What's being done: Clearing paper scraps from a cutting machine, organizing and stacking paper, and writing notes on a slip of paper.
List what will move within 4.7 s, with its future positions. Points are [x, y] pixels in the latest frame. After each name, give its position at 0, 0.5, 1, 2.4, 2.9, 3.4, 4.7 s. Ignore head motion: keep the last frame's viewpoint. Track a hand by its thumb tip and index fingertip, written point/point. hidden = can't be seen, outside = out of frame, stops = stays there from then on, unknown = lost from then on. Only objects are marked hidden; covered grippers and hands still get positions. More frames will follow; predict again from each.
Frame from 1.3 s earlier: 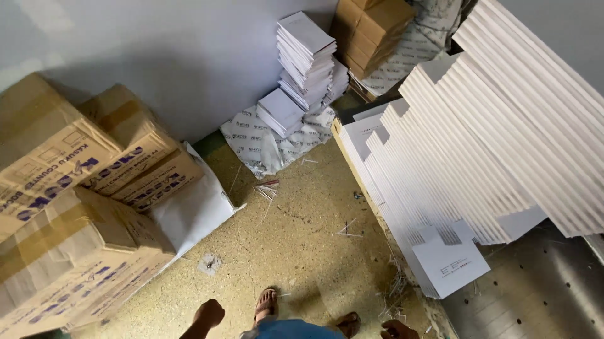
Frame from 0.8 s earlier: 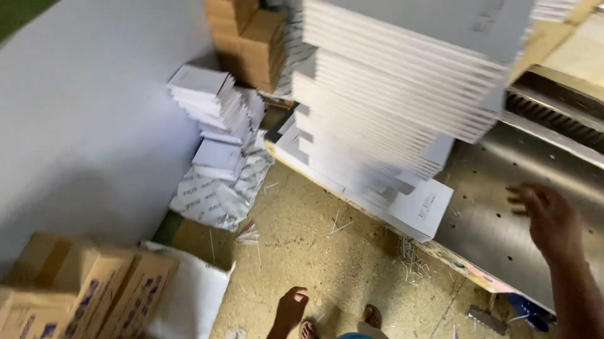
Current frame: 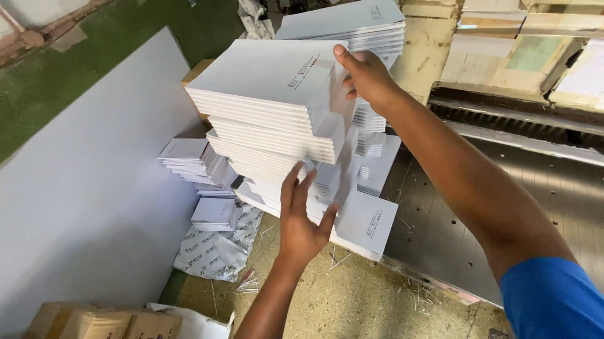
stack of white booklets: [266, 83] [269, 81] [274, 81] [257, 96] [252, 101] [270, 138] [581, 185]
left hand: [334, 203]/[313, 172] [346, 167]/[309, 142] [343, 173]/[314, 142] [239, 86]/[252, 113] [214, 100]/[234, 119] [226, 163]/[243, 149] [550, 171]/[532, 171]
right hand: [338, 46]/[342, 68] [329, 51]/[348, 57] [335, 57]/[355, 64] [307, 85]/[336, 94] [264, 42]/[285, 86] [319, 123]/[313, 118] outside

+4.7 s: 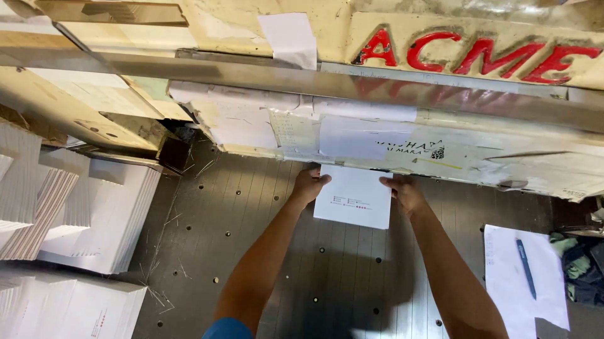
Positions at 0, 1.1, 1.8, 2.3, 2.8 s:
stack of white booklets: [354, 194] hidden [365, 166] stops
left hand: [330, 177]/[321, 171] [320, 190]/[313, 180] [364, 250]/[371, 237] unknown
right hand: [375, 176]/[377, 181] [376, 168]/[381, 165] [374, 304]/[374, 310] outside outside

